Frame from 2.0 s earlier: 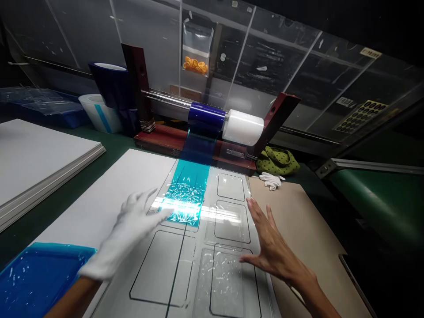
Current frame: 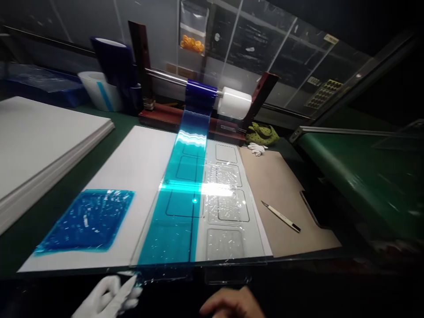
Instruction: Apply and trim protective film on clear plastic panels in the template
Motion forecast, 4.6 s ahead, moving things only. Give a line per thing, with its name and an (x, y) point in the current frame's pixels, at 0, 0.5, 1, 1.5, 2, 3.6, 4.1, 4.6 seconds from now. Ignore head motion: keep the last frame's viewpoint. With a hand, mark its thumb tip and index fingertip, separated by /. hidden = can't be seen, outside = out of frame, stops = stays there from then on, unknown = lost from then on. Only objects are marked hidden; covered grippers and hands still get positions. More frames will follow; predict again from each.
craft knife: (281, 216) (280, 203) (247, 221) (255, 221) (294, 240) (255, 204) (228, 181) (272, 189)
clear plastic panel: (225, 245) (225, 245) (225, 245) (225, 245) (220, 268) (180, 194) stops
right hand: (224, 291)/(215, 289) (280, 203)/(275, 208) (230, 220)/(226, 224) (241, 221)/(236, 225) (280, 236)/(276, 235) (249, 206)/(246, 205) (217, 182)/(217, 186) (257, 187)/(257, 195)

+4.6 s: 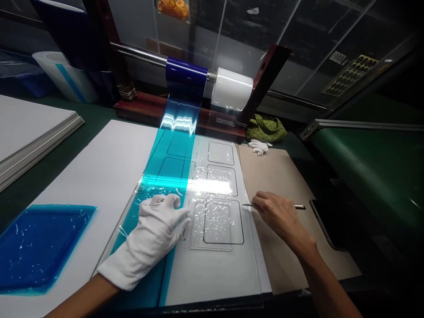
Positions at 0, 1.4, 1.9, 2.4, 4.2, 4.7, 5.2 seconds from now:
craft knife: (275, 207) (262, 248) (242, 246) (218, 244) hidden hidden hidden
plastic panel with blue film: hidden hidden hidden hidden (67, 309) (7, 255) (14, 252)
clear plastic panel: (212, 225) (175, 159) (174, 160) (170, 170) stops
left hand: (185, 215)/(186, 210) (169, 146)/(167, 147) (162, 146)/(162, 151) (124, 171)/(129, 159) outside outside outside
right hand: (256, 201)/(256, 211) (254, 244)/(254, 245) unknown

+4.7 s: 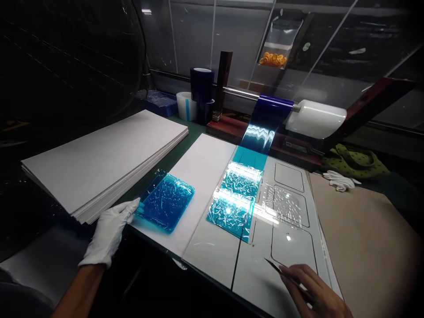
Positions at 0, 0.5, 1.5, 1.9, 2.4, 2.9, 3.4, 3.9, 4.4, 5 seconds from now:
craft knife: hidden hidden (250, 195) (302, 223) (272, 237) (271, 263) (286, 289) (284, 283) (298, 282) (322, 264)
clear plastic panel: (231, 213) (231, 213) (231, 213) (231, 213) (231, 214) (237, 253) (190, 232) (166, 203) (170, 199) (170, 199)
left hand: (144, 204)/(144, 203) (143, 197)/(130, 189) (221, 193)/(220, 185) (223, 195)/(220, 186) (237, 243)/(229, 202) (218, 255)/(235, 236) (174, 213)/(171, 206) (154, 186)/(155, 184) (156, 186)/(148, 177) (297, 237)/(295, 207)

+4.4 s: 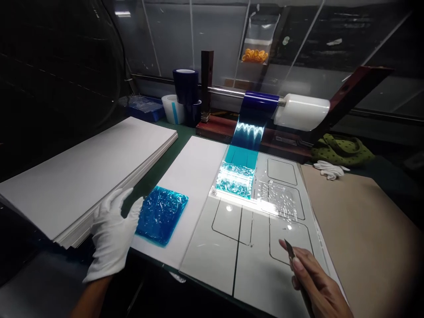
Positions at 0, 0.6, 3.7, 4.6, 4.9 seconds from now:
craft knife: (298, 276) (341, 254) (394, 287) stops
clear plastic panel: (276, 200) (284, 203) hidden (282, 291) (282, 291)
left hand: (144, 199)/(136, 190) (292, 232)/(288, 202) unknown
right hand: (289, 257)/(279, 244) (317, 234)/(310, 235) unknown

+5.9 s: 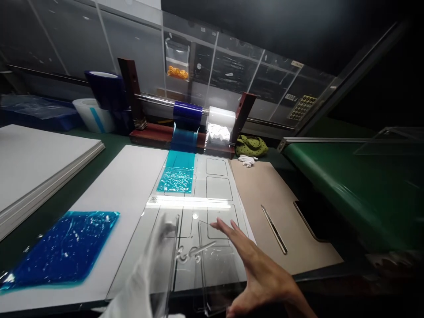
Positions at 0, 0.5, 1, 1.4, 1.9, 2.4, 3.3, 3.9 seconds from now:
craft knife: (274, 230) (274, 230) (274, 230) (274, 230) (274, 230) (270, 215) (269, 245) (266, 288)
clear plastic panel: (166, 261) (166, 251) (172, 254) (181, 228) (190, 231) (204, 246) (225, 292) (234, 285)
clear plastic panel: (219, 269) (234, 247) (246, 258) (253, 231) (249, 189) stops
right hand: (229, 317)/(225, 217) (230, 276)/(227, 207) (255, 296)/(253, 215) (252, 259)/(261, 202) (244, 194)/(255, 170) (266, 211)/(268, 219) unknown

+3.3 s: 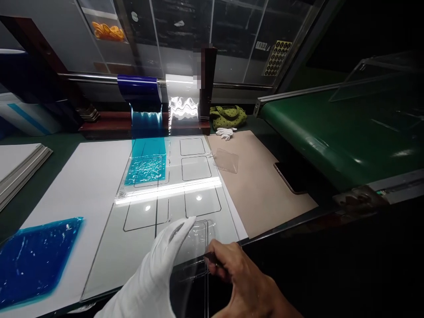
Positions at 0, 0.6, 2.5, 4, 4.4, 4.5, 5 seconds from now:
craft knife: (234, 213) (226, 256) (251, 198) stops
clear plastic panel: (190, 269) (201, 259) (184, 238) (189, 202) stops
clear plastic panel: (227, 161) (227, 161) (227, 161) (227, 156) (199, 201) (201, 224) (202, 229)
left hand: (199, 305)/(196, 221) (203, 262)/(201, 212) unknown

